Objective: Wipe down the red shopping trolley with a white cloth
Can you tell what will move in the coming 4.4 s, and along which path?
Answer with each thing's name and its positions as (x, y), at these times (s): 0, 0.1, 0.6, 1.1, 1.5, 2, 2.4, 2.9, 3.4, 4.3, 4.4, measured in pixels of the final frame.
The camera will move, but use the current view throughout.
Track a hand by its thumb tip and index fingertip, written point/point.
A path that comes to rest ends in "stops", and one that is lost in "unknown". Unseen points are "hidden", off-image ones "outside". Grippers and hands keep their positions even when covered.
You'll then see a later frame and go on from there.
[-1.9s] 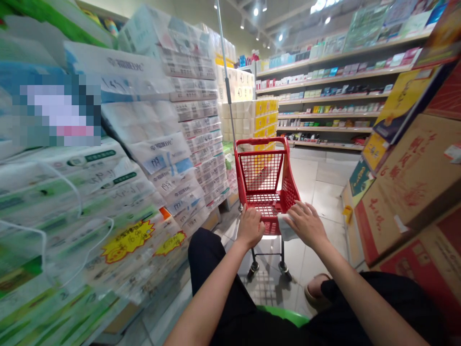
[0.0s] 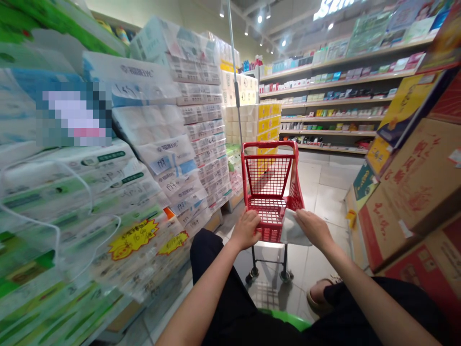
red shopping trolley: (270, 194) (272, 194) (273, 194) (275, 195) (278, 197) (281, 198) (284, 199) (287, 194) (279, 194) stops
white cloth: (294, 229) (289, 228) (281, 234) (282, 224) (285, 227) (286, 225) (288, 248) (299, 233) (290, 231) (285, 234) (290, 237)
left hand: (259, 232)/(262, 224) (257, 229)/(259, 220) (270, 238)/(272, 229) (267, 237)/(265, 231) (266, 242)/(267, 234) (274, 242)/(266, 232) (278, 246)/(279, 232) (269, 224)/(266, 218) (269, 227)/(266, 222) (263, 219)/(269, 210) (278, 220)/(282, 214)
right hand: (295, 216)/(297, 220) (292, 219)/(294, 222) (281, 223)/(282, 222) (284, 213)/(279, 212) (284, 217)/(284, 219) (284, 219)/(284, 222) (285, 243)/(287, 240) (298, 226)/(301, 224) (290, 227)/(289, 222) (310, 217)/(301, 207) (306, 219)/(301, 218)

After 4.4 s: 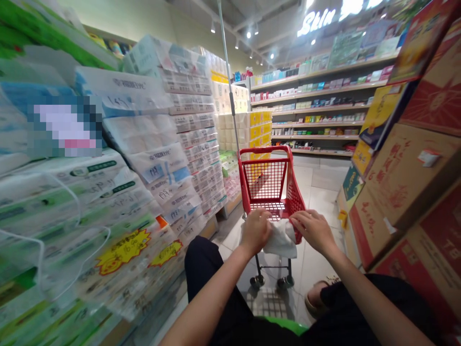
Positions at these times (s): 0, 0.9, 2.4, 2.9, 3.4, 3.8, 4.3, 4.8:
red shopping trolley: (271, 196) (272, 196) (268, 203) (264, 201) stops
white cloth: (280, 239) (268, 232) (251, 210) (276, 226) (263, 219) (293, 245) (274, 230) (271, 228)
left hand: (269, 223)/(272, 217) (276, 229)/(276, 229) (251, 203)/(254, 198) (285, 224)/(285, 214) (268, 213)/(268, 208) (296, 241)/(299, 231) (279, 224)/(278, 217) (271, 219)/(272, 212)
right hand: (295, 220)/(291, 220) (293, 220)/(295, 226) (294, 223)/(300, 229) (285, 221)/(288, 225) (307, 226)/(302, 226) (306, 228)/(301, 228) (303, 228)/(298, 228) (305, 227)/(302, 229)

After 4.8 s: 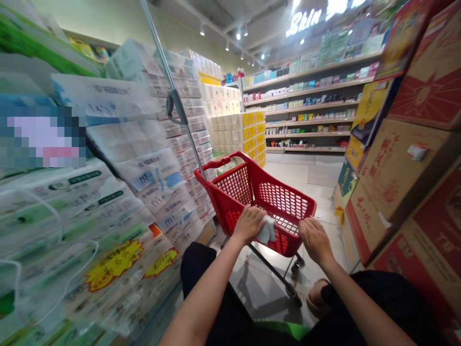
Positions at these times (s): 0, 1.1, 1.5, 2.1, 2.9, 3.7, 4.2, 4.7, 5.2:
white cloth: (266, 231) (281, 243) (296, 249) (297, 250) (295, 246) (261, 254) (282, 247) (257, 252) (274, 232)
left hand: (266, 221)/(267, 214) (270, 221)/(268, 221) (270, 222)/(269, 223) (264, 222)/(263, 228) (245, 220)/(244, 224) (251, 227)/(253, 227) (253, 226)/(250, 233) (247, 229)/(248, 235) (244, 230)/(244, 235)
right hand: (300, 227)/(298, 229) (276, 231)/(277, 226) (297, 241)/(295, 236) (299, 249)/(294, 242) (292, 241)/(291, 238) (255, 241)/(254, 242) (282, 238)/(283, 236) (257, 246)/(255, 242) (274, 226)/(270, 221)

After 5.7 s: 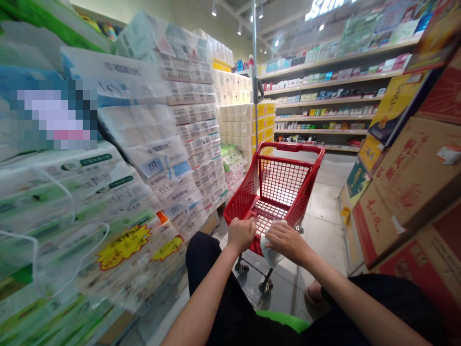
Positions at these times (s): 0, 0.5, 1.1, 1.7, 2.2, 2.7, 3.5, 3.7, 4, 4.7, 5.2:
red shopping trolley: (272, 198) (274, 201) (273, 201) (271, 197) (264, 195) (264, 197) (280, 196) stops
white cloth: (269, 252) (294, 219) (286, 238) (278, 244) (283, 242) (249, 240) (285, 236) (284, 238) (287, 239) (282, 253) (277, 251)
left hand: (254, 223)/(254, 224) (254, 225)/(254, 227) (254, 227)/(254, 231) (260, 225)/(259, 226) (283, 241)/(278, 229) (250, 233)/(250, 226) (290, 244)/(293, 229) (282, 247)/(287, 230) (281, 244)/(282, 236) (279, 241)/(283, 238) (281, 245)/(277, 242)
right hand: (266, 247)/(267, 241) (293, 209)/(287, 205) (283, 228)/(280, 225) (277, 242)/(272, 235) (288, 223)/(279, 213) (294, 215)/(286, 212) (293, 228)/(292, 232) (290, 231)/(292, 234) (296, 230)/(295, 230) (302, 233)/(298, 230) (302, 238)/(300, 239)

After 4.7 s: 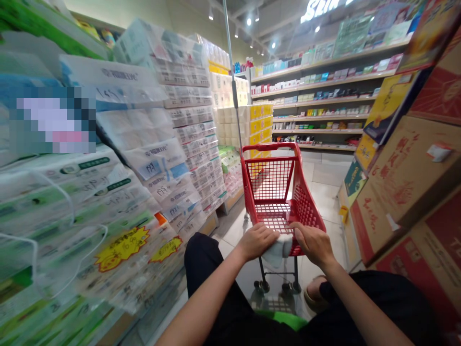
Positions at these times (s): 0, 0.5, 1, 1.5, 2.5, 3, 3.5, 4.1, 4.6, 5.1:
red shopping trolley: (278, 196) (278, 197) (269, 196) (266, 201) (260, 193) (255, 195) (258, 202) stops
white cloth: (277, 251) (272, 249) (281, 249) (259, 237) (277, 237) (266, 223) (258, 219) (285, 235) (272, 227) (280, 236)
left hand: (274, 240)/(278, 236) (276, 243)/(273, 240) (286, 244)/(286, 238) (260, 226)/(263, 223) (277, 227)/(277, 222) (266, 213)/(264, 209) (255, 212)/(255, 203) (285, 227)/(286, 217) (277, 224)/(273, 213) (293, 230)/(288, 219)
right hand: (297, 231)/(293, 228) (297, 236)/(295, 237) (286, 228)/(288, 235) (291, 235)/(290, 241) (289, 227)/(283, 216) (276, 225)/(282, 225) (290, 229)/(301, 230) (297, 229)/(297, 229) (290, 225)/(289, 225) (292, 224)/(288, 218)

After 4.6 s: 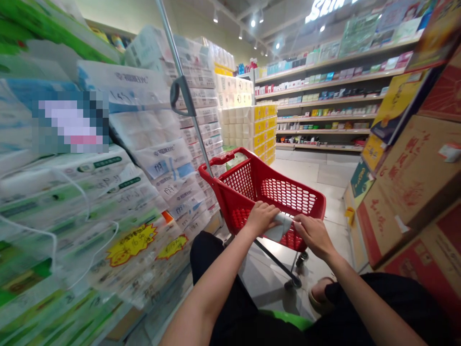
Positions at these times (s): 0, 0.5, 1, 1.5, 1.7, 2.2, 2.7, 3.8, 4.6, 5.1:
white cloth: (278, 227) (285, 235) (287, 241) (293, 245) (287, 241) (277, 229) (296, 239) (293, 237) (294, 235) (299, 241)
left hand: (282, 224)/(279, 213) (298, 230)/(294, 218) (300, 233)/(301, 225) (307, 234)/(300, 226) (302, 235)/(301, 221) (270, 228)/(270, 209) (270, 226)/(266, 214) (272, 226)/(269, 215) (272, 225)/(269, 214) (269, 223)/(267, 213)
right hand: (296, 224)/(295, 225) (298, 223)/(294, 217) (300, 223)/(295, 214) (302, 225)/(297, 214) (299, 227)/(296, 213) (276, 228)/(275, 206) (298, 236)/(303, 234) (289, 230)/(295, 227) (292, 230)/(291, 225) (303, 235)/(300, 226)

